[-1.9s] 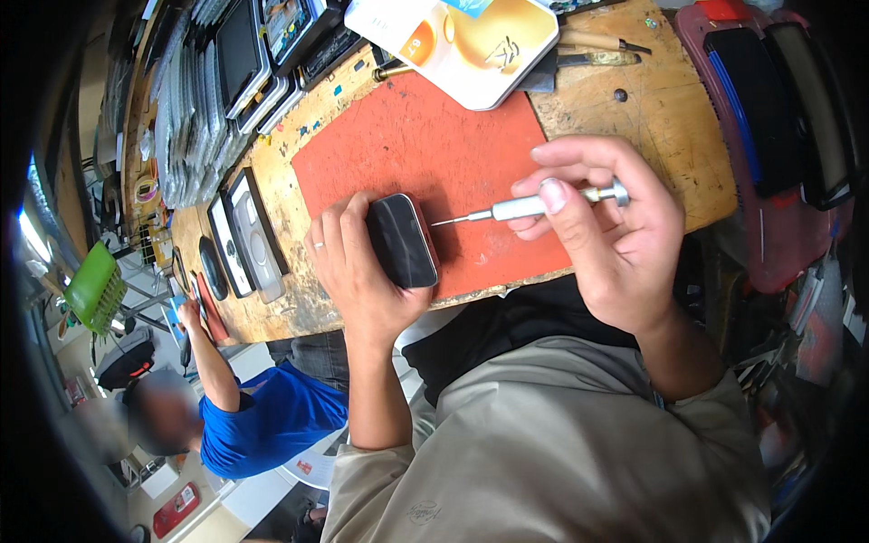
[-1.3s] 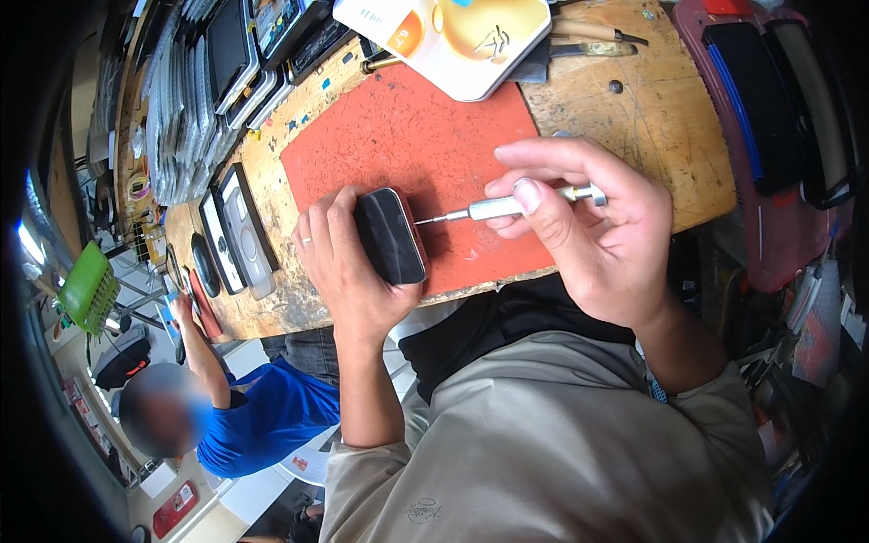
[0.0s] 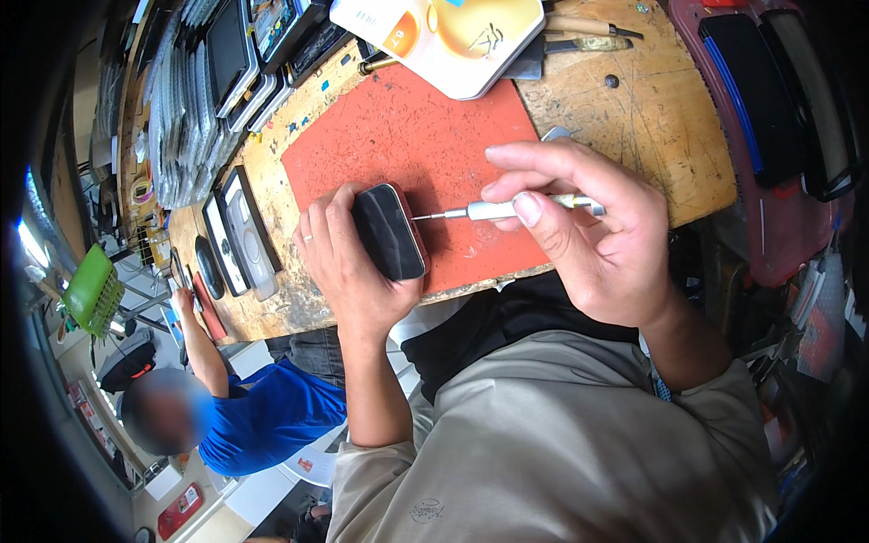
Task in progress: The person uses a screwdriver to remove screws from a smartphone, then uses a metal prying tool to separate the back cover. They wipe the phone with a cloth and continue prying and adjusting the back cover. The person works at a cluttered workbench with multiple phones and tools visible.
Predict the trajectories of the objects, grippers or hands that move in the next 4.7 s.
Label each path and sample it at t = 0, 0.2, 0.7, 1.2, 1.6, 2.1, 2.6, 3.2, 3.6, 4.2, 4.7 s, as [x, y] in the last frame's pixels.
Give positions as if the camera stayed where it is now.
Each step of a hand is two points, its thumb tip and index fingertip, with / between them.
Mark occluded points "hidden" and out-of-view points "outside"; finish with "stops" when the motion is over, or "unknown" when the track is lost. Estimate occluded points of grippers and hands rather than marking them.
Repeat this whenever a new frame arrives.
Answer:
dark smartphone: [367, 236] [368, 236] [368, 241] [366, 243] [364, 242] [374, 250] [375, 246] [374, 252] stops
silver precision screwdriver: [508, 209] [508, 209] [501, 206] [494, 211] [493, 214] [502, 235] [502, 235] [493, 240] [476, 238] [481, 232] [475, 224]
left hand: [408, 242]/[355, 185] [409, 243]/[355, 184] [406, 253]/[359, 187] [400, 254]/[357, 191] [398, 253]/[357, 191] [415, 255]/[376, 194] [417, 252]/[383, 190] [419, 261]/[386, 192] [420, 261]/[383, 192] [415, 258]/[377, 191] [413, 256]/[376, 194]
right hand: [524, 195]/[493, 150] [521, 189]/[493, 154] [504, 187]/[476, 177] [498, 193]/[471, 189] [503, 195]/[473, 196] [509, 222]/[494, 218] [510, 247]/[510, 240] [518, 259]/[531, 249] [522, 250]/[509, 228] [501, 258]/[515, 236] [496, 242]/[507, 223]

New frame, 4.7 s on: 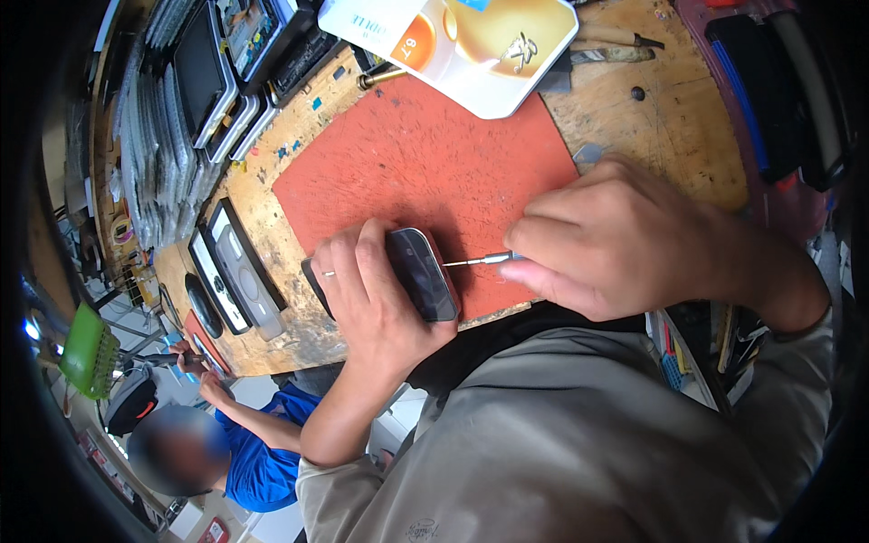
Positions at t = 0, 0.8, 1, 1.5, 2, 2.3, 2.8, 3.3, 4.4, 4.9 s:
dark smartphone: [383, 281] [373, 262] [380, 254] [395, 244] [392, 246] [390, 255] [405, 263] [409, 263] [420, 280] [408, 289]
silver precision screwdriver: [513, 255] [483, 167] [507, 107] [530, 93] stops
white and orange tin box: [456, 35] [456, 35] [437, 9] outside [240, 9] [252, 0] stops
metal prying blade with black grip: [557, 77] [557, 77] [557, 77] [557, 77] [557, 77] [557, 77] [557, 77] [547, 57] [385, 240] [354, 249]
left hand: [428, 280]/[386, 221] [466, 242]/[391, 213] [463, 215]/[426, 203] [451, 198]/[441, 191] [452, 201]/[438, 187] [462, 219]/[438, 194] [430, 297]/[349, 248] [434, 297]/[354, 261] [433, 330]/[353, 283] [437, 334]/[343, 280]
right hand: [527, 266]/[538, 246] [513, 191]/[488, 149] [503, 125]/[496, 61] [513, 79]/outside [282, 35]/outside outside outside [551, 55]/[555, 25] [437, 220]/[421, 205] [405, 225]/[391, 215]

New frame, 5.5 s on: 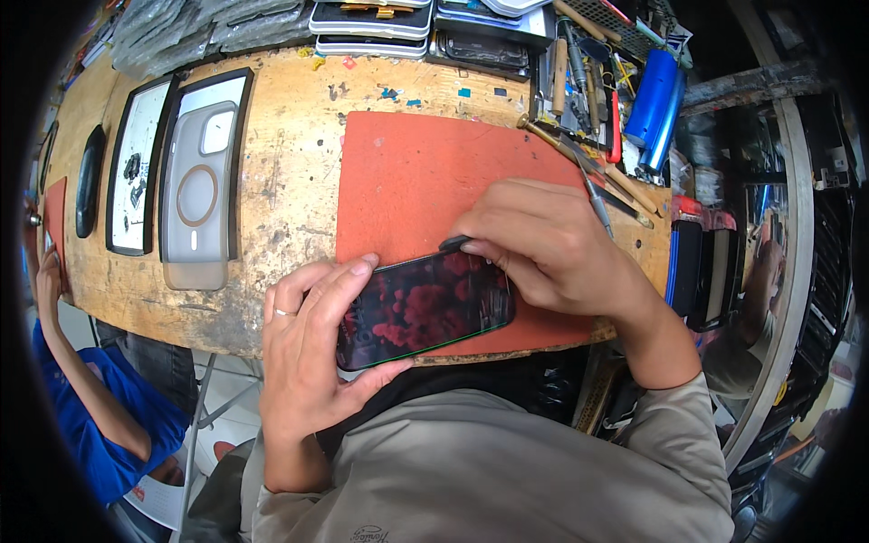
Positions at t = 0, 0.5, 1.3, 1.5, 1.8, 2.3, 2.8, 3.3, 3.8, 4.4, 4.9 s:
dark smartphone: [424, 307] [424, 308] [420, 308] [420, 285] [425, 269] [435, 279] [439, 282] [431, 266] [421, 262] stops
metal prying blade with black grip: [456, 244] [459, 251] [436, 250] [457, 238] [472, 224] [485, 253] [489, 247] [475, 223] [472, 224] [469, 213] [466, 214]
clear needle-tip squeeze bottle: hidden hidden hidden [114, 62] [114, 62] [114, 62] [114, 62] [114, 62] [143, 40] [365, 348] [380, 343]
left hand: [410, 365]/[368, 262] [411, 368]/[371, 264] [410, 366]/[376, 262] [401, 343]/[385, 228] [378, 316]/[398, 197] [377, 313]/[403, 229] [377, 314]/[401, 235] [404, 302]/[407, 214] [155, 45]/[139, 50] [379, 326]/[351, 294] [387, 314]/[364, 284]
right hand: [473, 254]/[472, 237] [480, 258]/[467, 244] [462, 257]/[451, 247] [469, 245]/[461, 230] [474, 226]/[470, 207] [492, 249]/[487, 235] [495, 247]/[493, 232] [489, 217]/[477, 208] [481, 221]/[474, 208] [480, 212]/[470, 198] [471, 213]/[465, 198]

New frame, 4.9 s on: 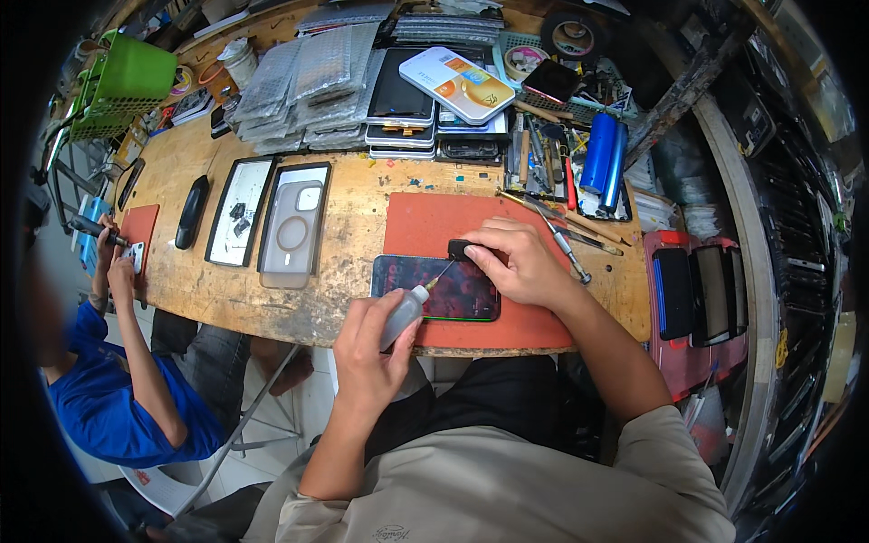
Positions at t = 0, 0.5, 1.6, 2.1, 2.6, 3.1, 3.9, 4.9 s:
metal prying blade with black grip: [462, 251] [468, 257] [434, 253] [435, 245] [437, 243] [436, 242] [437, 237] [393, 248]
clear needle-tip squeeze bottle: [401, 316] [201, 164] [213, 157] stops
left hand: [412, 324]/[396, 295] [211, 163]/[189, 162] [403, 325]/[384, 241] [403, 321]/[379, 243] [406, 323]/[380, 248] [405, 322]/[380, 248] [406, 322]/[378, 248] [406, 320]/[372, 239]
right hand: [469, 255]/[466, 247] [474, 259]/[472, 247] [442, 258]/[436, 249] [435, 253]/[431, 245] [436, 252]/[433, 245] [434, 250]/[431, 247] [435, 246]/[433, 245] [407, 255]/[398, 246]

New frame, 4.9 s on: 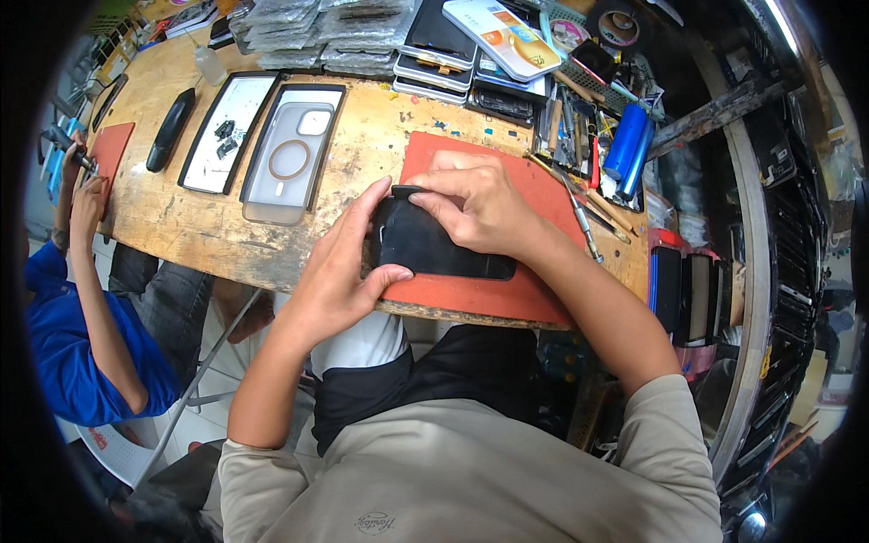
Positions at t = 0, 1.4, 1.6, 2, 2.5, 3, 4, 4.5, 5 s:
dark smartphone: [441, 240] [444, 241] [445, 243] [446, 245] [449, 247] [436, 264] [440, 277] [451, 276] [456, 284]
metal prying blade with black grip: [406, 193] [448, 204] [469, 209] [453, 209] [464, 199] [460, 265] [491, 287] [480, 281] [471, 283]
left hand: [407, 276]/[385, 179] [410, 277]/[391, 183] [410, 278]/[395, 187] [409, 283]/[396, 191] [407, 279]/[397, 196] [410, 290]/[414, 253] [407, 285]/[419, 273] [436, 301]/[444, 279] [429, 296]/[433, 277]
right hand: [421, 202]/[412, 191] [464, 216]/[458, 204] [482, 219]/[472, 208] [463, 218]/[455, 205] [468, 212]/[461, 207] [477, 274]/[464, 263] [503, 296]/[502, 291] [494, 296]/[499, 288] [486, 304]/[498, 299]

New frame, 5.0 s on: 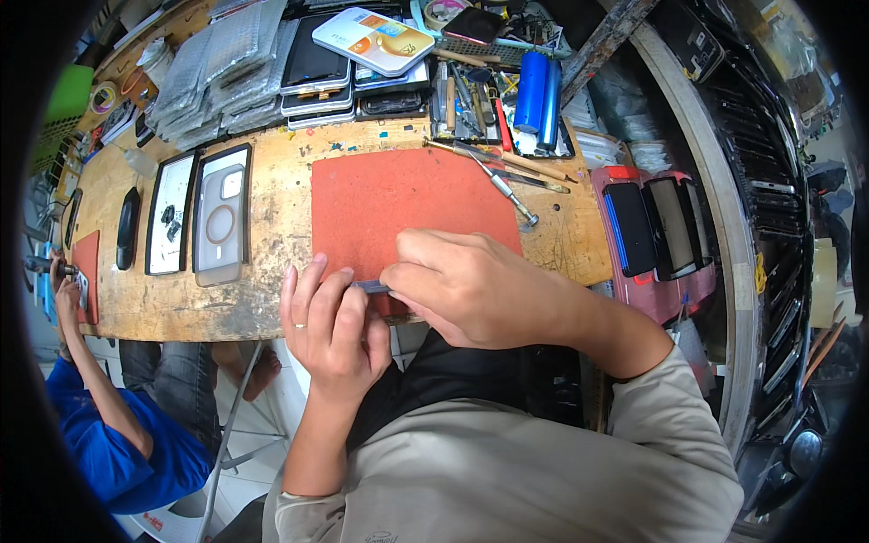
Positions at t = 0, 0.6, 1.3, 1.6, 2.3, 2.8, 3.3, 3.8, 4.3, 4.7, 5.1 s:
dark smartphone: [386, 289] [386, 277] [392, 273] [393, 269] [394, 272] [391, 267] [395, 264] [395, 266] stops
metal prying blade with black grip: [386, 286] [441, 176] stops
small thin dark opening pick: hidden hidden [429, 262] [386, 264] [431, 266] [426, 237] [460, 225] [473, 239] [461, 235] [461, 243] [448, 242]
left hand: [365, 308]/[359, 289] [379, 291]/[366, 281] [385, 287]/[374, 270] [385, 284]/[373, 258] [390, 281]/[375, 262] [414, 266]/[374, 236] [420, 261]/[374, 229] [416, 265]/[369, 235] [413, 262]/[365, 235] [412, 263]/[362, 237] [418, 269]/[372, 244]
right hand: [409, 302]/[415, 294] [481, 80]/[479, 75] [435, 258]/[422, 251] [417, 267]/[404, 258] [457, 272]/[453, 264] [442, 241]/[441, 232] [465, 231]/[461, 224] [466, 244]/[464, 239] [465, 237]/[464, 233] [463, 250]/[464, 247] [465, 249]/[467, 244]

